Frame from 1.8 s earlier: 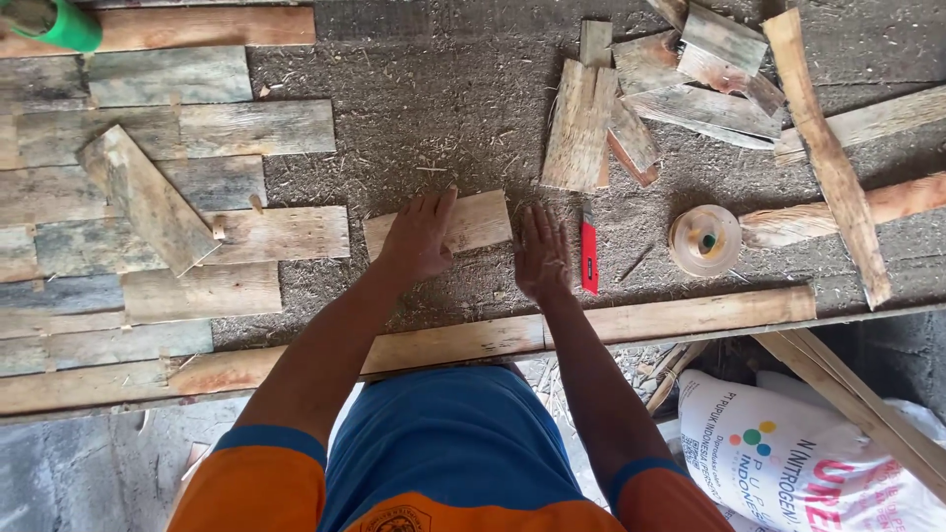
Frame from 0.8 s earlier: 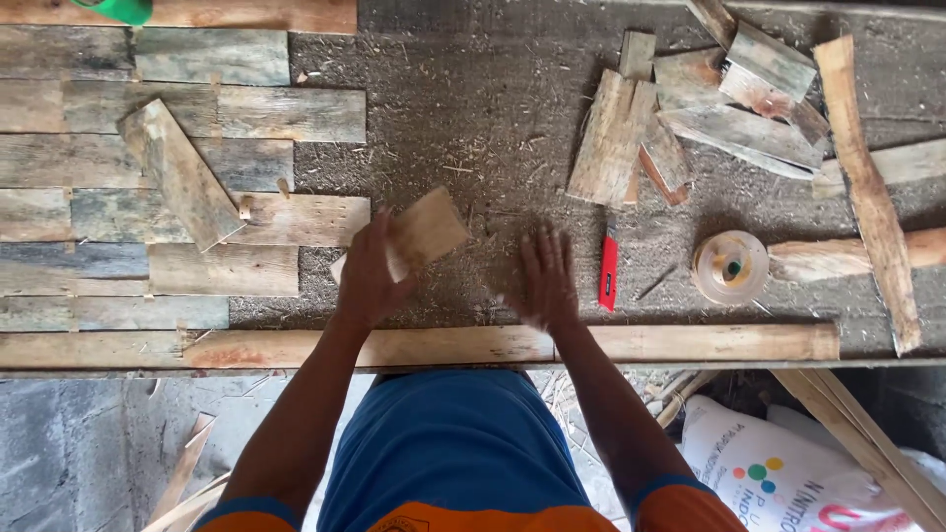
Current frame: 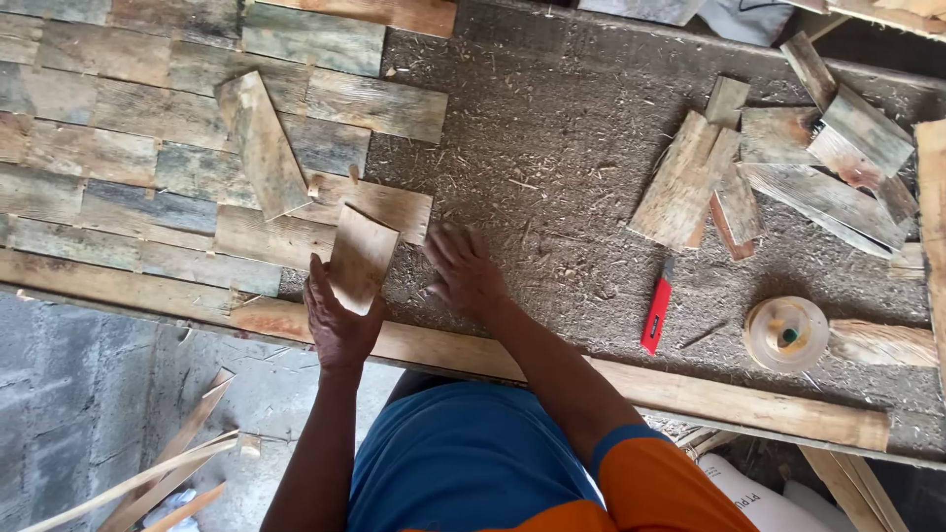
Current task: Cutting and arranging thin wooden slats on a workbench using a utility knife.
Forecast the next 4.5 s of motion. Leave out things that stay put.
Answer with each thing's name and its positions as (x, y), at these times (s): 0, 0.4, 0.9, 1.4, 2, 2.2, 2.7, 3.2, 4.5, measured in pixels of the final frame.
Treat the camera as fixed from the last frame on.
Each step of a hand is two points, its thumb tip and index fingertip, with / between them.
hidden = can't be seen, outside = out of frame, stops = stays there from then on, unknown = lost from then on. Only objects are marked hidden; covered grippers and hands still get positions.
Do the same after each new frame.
short tan wooden slat: (361, 260) (339, 269) (330, 277) (340, 276) (361, 266) (372, 263) (398, 262) (406, 259) (426, 258)
left hand: (380, 294)/(313, 255) (365, 302)/(289, 268) (358, 306)/(280, 275) (366, 308)/(294, 270) (381, 302)/(317, 256) (391, 300)/(330, 253) (409, 299)/(358, 247) (413, 296)/(366, 242) (429, 296)/(389, 239)
right hand: (425, 289)/(425, 240) (416, 267)/(424, 215) (475, 214)/(504, 181) (530, 208)/(571, 187) (549, 233)/(559, 193) (551, 272)/(588, 228) (559, 208)/(593, 178) (516, 231)/(530, 200) (588, 247)/(575, 229)

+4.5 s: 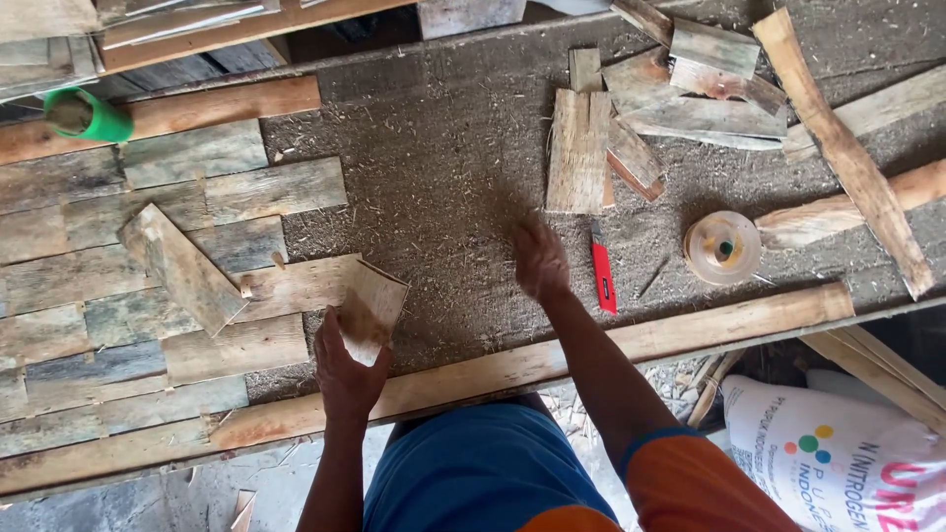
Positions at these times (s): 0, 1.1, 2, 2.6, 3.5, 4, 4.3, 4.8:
short tan wooden slat: (371, 310) (371, 316) (373, 315) (414, 308) (451, 288) (441, 277) (441, 277) (455, 273)
left hand: (388, 345)/(328, 307) (389, 350)/(332, 311) (390, 350)/(333, 311) (424, 346)/(376, 297) (461, 310)/(458, 254) (398, 312)/(375, 288) (395, 315)/(369, 295) (401, 311)/(373, 291)
right hand: (525, 244)/(508, 233) (516, 235)/(533, 224) (566, 224)/(565, 226) (563, 274)/(565, 266) (721, 397)/(709, 411) (697, 335)/(716, 327) (521, 286)/(522, 269) (521, 265)/(536, 263)

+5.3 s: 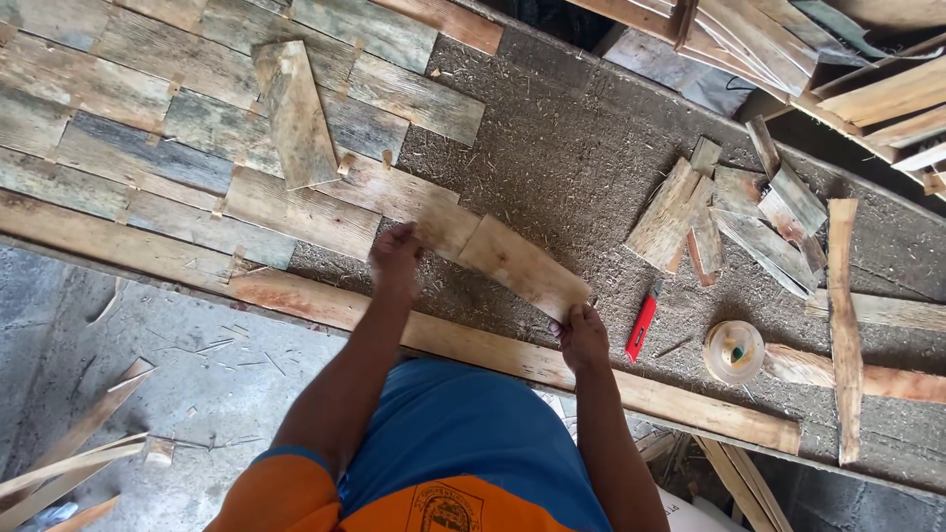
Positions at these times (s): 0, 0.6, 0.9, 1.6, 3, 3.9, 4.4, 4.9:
short tan wooden slat: (526, 269) (540, 273) (539, 275) (535, 280) (588, 271) (588, 271) (579, 275) (617, 259)
short gray speckled wooden slat: (446, 229) (243, 107) stops
wide weathered wooden slat: (670, 214) (670, 214) (670, 214) (670, 214) (695, 215) (651, 239) (541, 240) (516, 257)
left hand: (420, 236)/(414, 227) (226, 176)/(220, 183) (340, 193)/(305, 158) (327, 192)/(297, 153) (519, 323)/(516, 280) (566, 287)/(552, 270) (485, 258)/(481, 243) (462, 251)/(461, 235)
right hand: (576, 304)/(571, 304) (586, 315)/(581, 314) (584, 317)/(579, 316) (580, 320)/(580, 323) (668, 269)/(686, 263) (614, 274)/(611, 273) (589, 297)/(615, 266) (638, 302)/(657, 270)

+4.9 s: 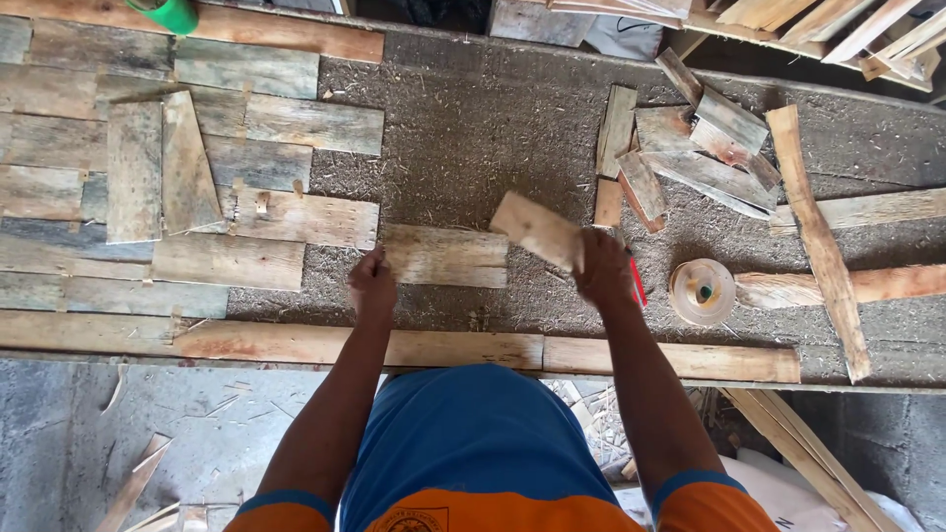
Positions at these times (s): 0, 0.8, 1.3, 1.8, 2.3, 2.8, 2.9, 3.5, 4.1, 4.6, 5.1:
short tan wooden slat: (544, 233) (469, 260) (471, 264) (474, 267) (491, 257) (549, 219) stops
wide weathered wooden slat: (442, 256) (467, 283) (466, 281) (469, 282) (462, 280) (443, 261) (444, 262) (418, 240) (226, 81) outside outside
left hand: (385, 263)/(382, 247) (414, 260)/(407, 252) (409, 261)/(405, 255) (413, 263)/(406, 258) (409, 265)/(406, 259) (383, 267)/(376, 256) (384, 267)/(375, 257) (410, 264)/(408, 265) (227, 112)/(224, 120) outside outside
right hand: (572, 270)/(583, 234) (513, 281)/(500, 242) (510, 295)/(507, 255) (545, 283)/(549, 271) (552, 281)/(552, 275) (583, 259)/(601, 255) (544, 260)/(541, 252) (478, 258)/(482, 260) (493, 298)/(517, 245) (503, 306)/(525, 252) (493, 307)/(525, 252)

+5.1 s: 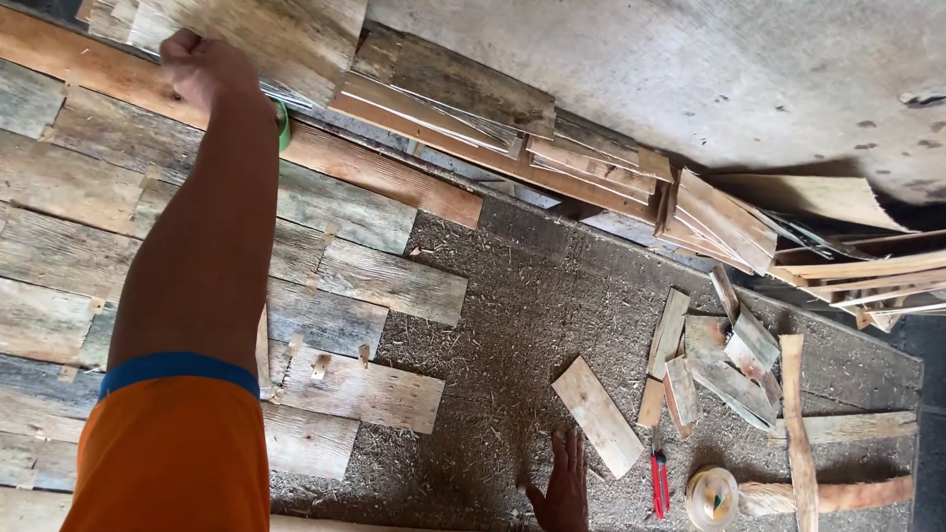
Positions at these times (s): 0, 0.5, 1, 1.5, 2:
wide weathered wooden slat: (251, 33) (228, 32) (222, 26) (208, 19) (208, 19)
left hand: (209, 46)/(202, 33) (176, 28)/(174, 22) (222, 54)/(209, 49) (370, 263)/(375, 267) (525, 464)/(521, 445)

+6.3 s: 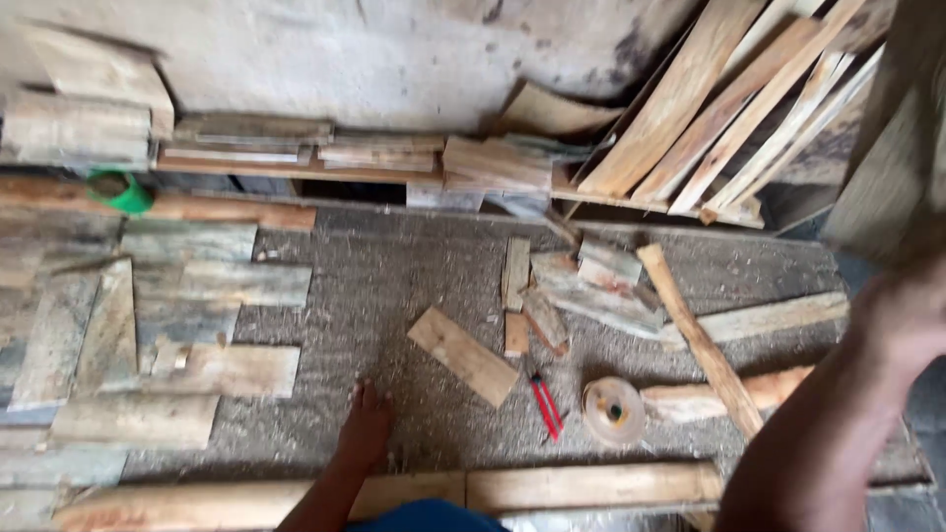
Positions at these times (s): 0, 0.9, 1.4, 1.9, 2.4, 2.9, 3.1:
short tan wooden slat: (463, 356) (463, 356) (463, 356) (463, 356) (463, 356) (441, 377) (438, 376)
bunch of long wooden slats: hidden (591, 343) (488, 328) (454, 321) (451, 317) (443, 311) (442, 310)
left hand: (385, 438)/(388, 390) (437, 433)/(430, 409) (444, 396)/(449, 399) (384, 367)/(388, 366) (411, 384)/(389, 374) (402, 367)/(383, 359) (398, 366)/(379, 356)

